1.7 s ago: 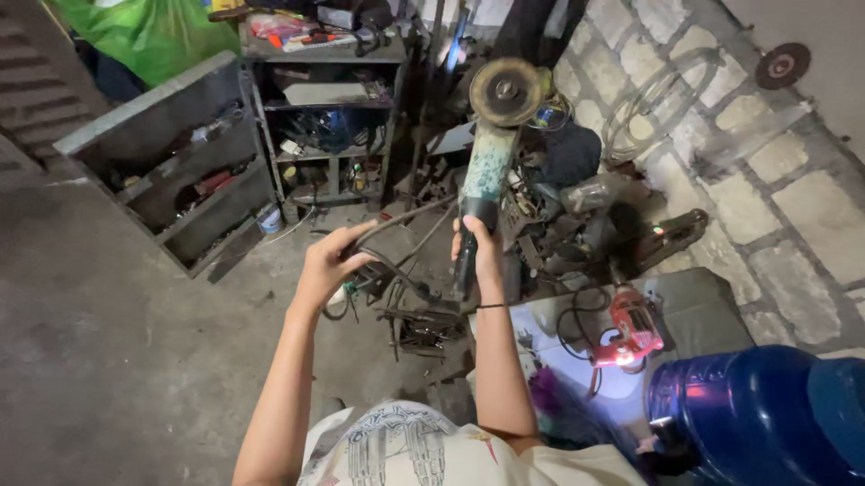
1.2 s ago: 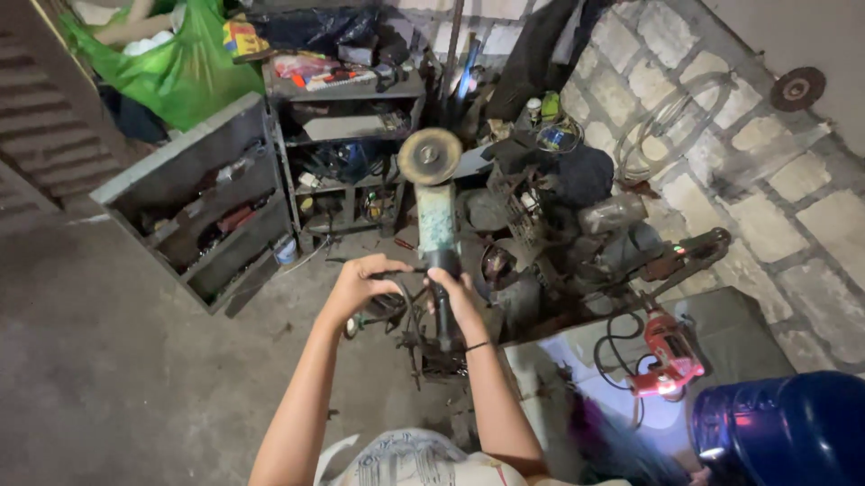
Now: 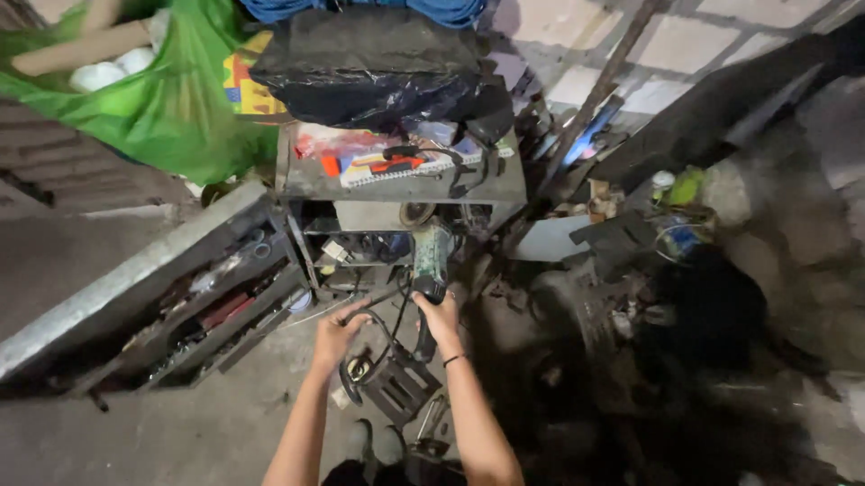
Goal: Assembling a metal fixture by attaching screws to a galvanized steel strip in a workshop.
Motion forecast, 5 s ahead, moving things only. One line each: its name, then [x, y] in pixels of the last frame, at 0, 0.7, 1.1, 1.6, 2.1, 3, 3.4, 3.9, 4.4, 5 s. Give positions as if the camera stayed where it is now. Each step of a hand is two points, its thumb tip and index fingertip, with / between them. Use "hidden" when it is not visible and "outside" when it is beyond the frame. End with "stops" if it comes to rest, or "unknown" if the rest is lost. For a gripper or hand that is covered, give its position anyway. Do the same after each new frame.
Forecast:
angle grinder with black cord: [430, 259] [425, 224] [431, 235] [426, 227] [424, 223] [428, 218] [436, 227] [433, 230] [444, 228] [443, 224]
left hand: [367, 315]/[369, 303] [352, 259]/[350, 248] [358, 250]/[357, 240] [372, 257]/[365, 245] [369, 256]/[363, 245] [425, 293]/[431, 268] [392, 235]/[390, 218] [364, 245]/[370, 246] [374, 246]/[373, 243] [359, 257]/[350, 249]
right hand: [413, 292]/[422, 291] [410, 220]/[417, 216] [427, 205]/[434, 192] [410, 210]/[421, 200] [365, 335]/[393, 286] [369, 291]/[378, 273] [396, 254]/[378, 245] [428, 257]/[427, 252] [392, 256]/[387, 250] [378, 256]/[379, 251]

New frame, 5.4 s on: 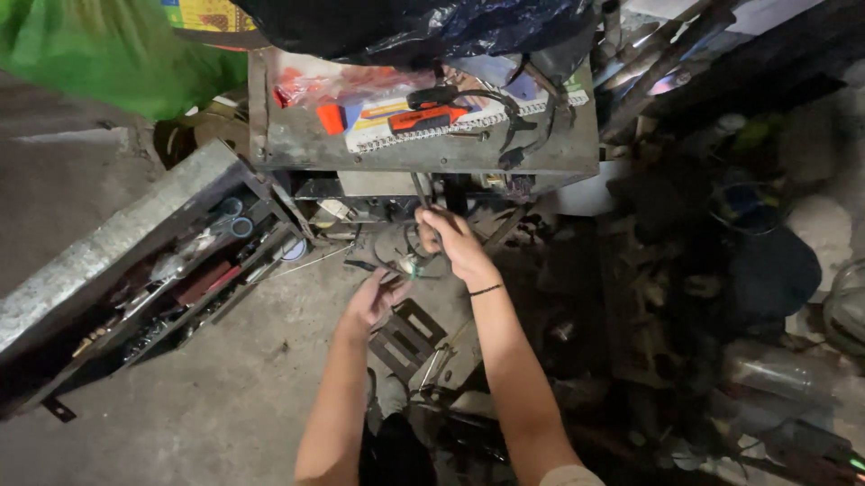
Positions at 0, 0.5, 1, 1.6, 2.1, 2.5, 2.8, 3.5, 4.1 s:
left hand: [384, 265]/[400, 267] [359, 245]/[391, 247] [423, 183]/[416, 160] [404, 158]/[396, 137] [421, 134]/[412, 105] [402, 140]/[394, 110] [379, 169]/[377, 151] [375, 378]/[352, 343] outside
right hand: [427, 214]/[421, 220] [448, 218]/[441, 221] [441, 179]/[447, 175] [450, 166]/[458, 149] [423, 158]/[432, 141] [419, 154]/[429, 134] [412, 174]/[440, 149] [433, 402]/[470, 364] outside

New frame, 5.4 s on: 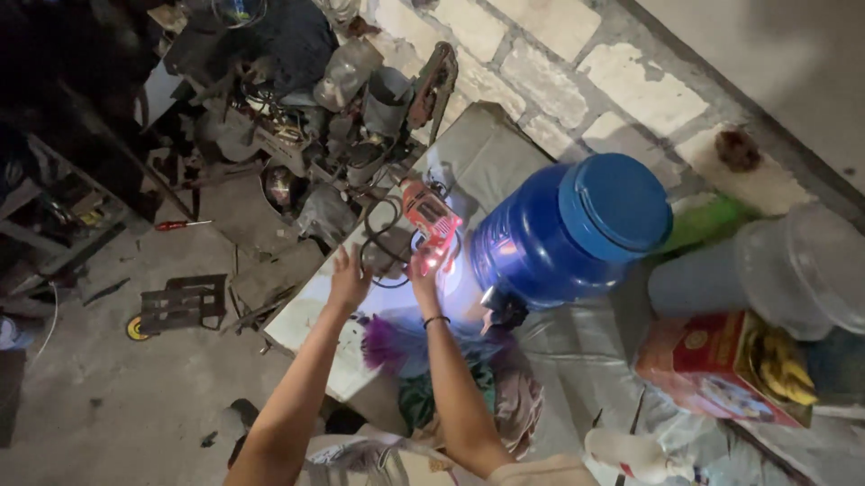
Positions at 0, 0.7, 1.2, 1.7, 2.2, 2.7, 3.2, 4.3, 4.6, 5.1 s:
red electric drill: [430, 221] [440, 212] [416, 225] [331, 216] [117, 277] outside outside outside outside outside
left hand: [372, 266]/[355, 241] [409, 253]/[394, 254] [381, 230]/[378, 254] [323, 240]/[327, 226] [193, 273]/[202, 268] [11, 326]/[7, 318] outside outside [17, 342]/outside [20, 280]/outside
right hand: [413, 256]/[448, 246] [443, 238]/[435, 246] [426, 241]/[421, 246] [366, 244]/[366, 241] [199, 295]/[200, 262] [84, 335]/[90, 285] [62, 337]/[63, 375] outside outside outside

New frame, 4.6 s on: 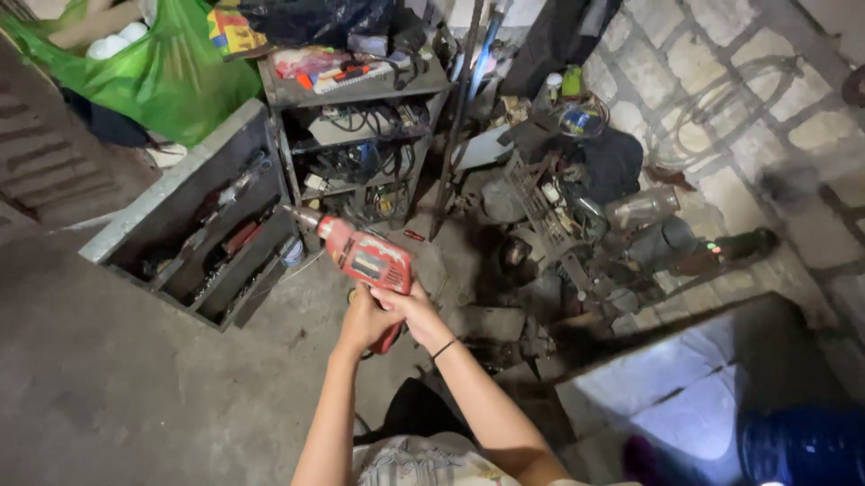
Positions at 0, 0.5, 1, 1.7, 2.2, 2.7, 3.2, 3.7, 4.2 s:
red electric drill: [369, 259] [366, 195] [345, 127] [362, 138] hidden hidden hidden hidden [317, 138]
left hand: [404, 309]/[374, 280] [397, 254]/[371, 231] [372, 178]/[348, 163] [364, 156]/[340, 144] [333, 168]/[335, 173] [348, 167]/[336, 158] [362, 178]/[362, 156] [368, 182]/[363, 158] [288, 251]/[260, 241]
right hand: [376, 294]/[378, 272] [376, 231]/[377, 219] [354, 159]/[357, 151] [385, 150]/[378, 151] [374, 147]/[358, 144] [358, 164]/[362, 158] [398, 160]/[402, 149] [396, 161]/[397, 156] [332, 233]/[334, 214]

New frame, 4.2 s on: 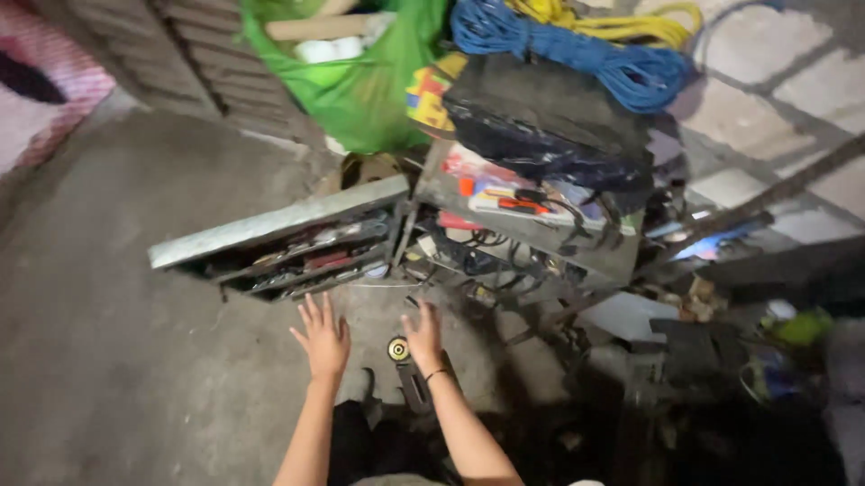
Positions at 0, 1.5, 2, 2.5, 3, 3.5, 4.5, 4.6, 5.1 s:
blue-handled scissors: hidden hidden hidden [329, 292] [326, 291] [319, 295] [323, 328] [317, 332] [316, 346]
small white plastic bag: hidden hidden hidden [410, 237] [407, 226] [382, 275] [377, 315] [373, 318] [367, 346]
left hand: [345, 314]/[325, 287] [259, 302]/[244, 293] [290, 298]/[274, 276] [325, 304]/[322, 299] [322, 299]/[321, 294] [324, 303]/[319, 305] [354, 343]/[340, 341] [351, 355]/[335, 353] [339, 372]/[324, 360]
right hand: [402, 312]/[418, 293] [400, 261]/[401, 243] [396, 253]/[386, 244] [382, 231]/[383, 228] [394, 228]/[397, 219] [401, 267]/[404, 265] [373, 312]/[372, 307] [370, 313]/[370, 308] [339, 379]/[340, 367]

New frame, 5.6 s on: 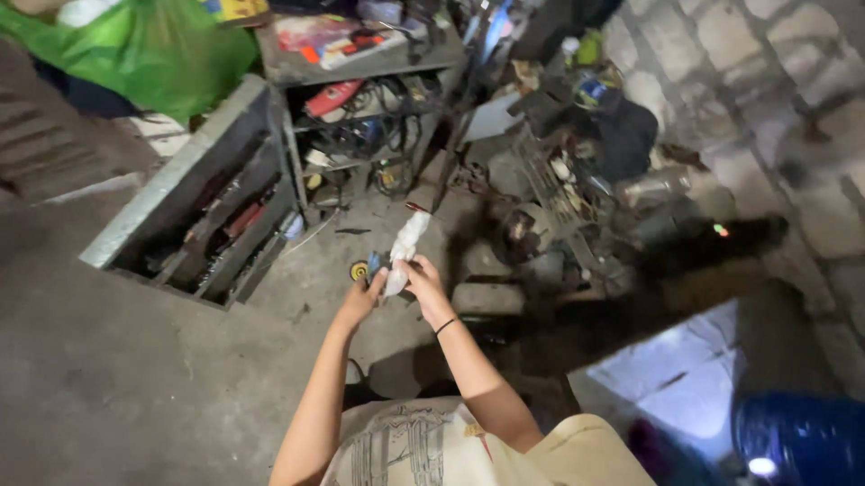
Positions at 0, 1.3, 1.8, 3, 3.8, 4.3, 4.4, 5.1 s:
blue-handled scissors: [373, 267] [596, 367] [600, 372] hidden hidden hidden hidden hidden
small white plastic bag: [406, 246] [635, 397] [634, 395] hidden hidden hidden hidden hidden
left hand: [385, 273]/[382, 290] [591, 379]/[584, 367] [583, 386]/[587, 370] [336, 331]/[327, 319] [232, 270]/[199, 264] [233, 294]/[221, 287] stops
right hand: [402, 262]/[401, 258] [611, 407]/[625, 407] [608, 403]/[634, 404] [405, 319]/[405, 303] [289, 227]/[283, 220] [286, 217]/[289, 211] [283, 223]/[288, 217] [317, 174]/[312, 184]

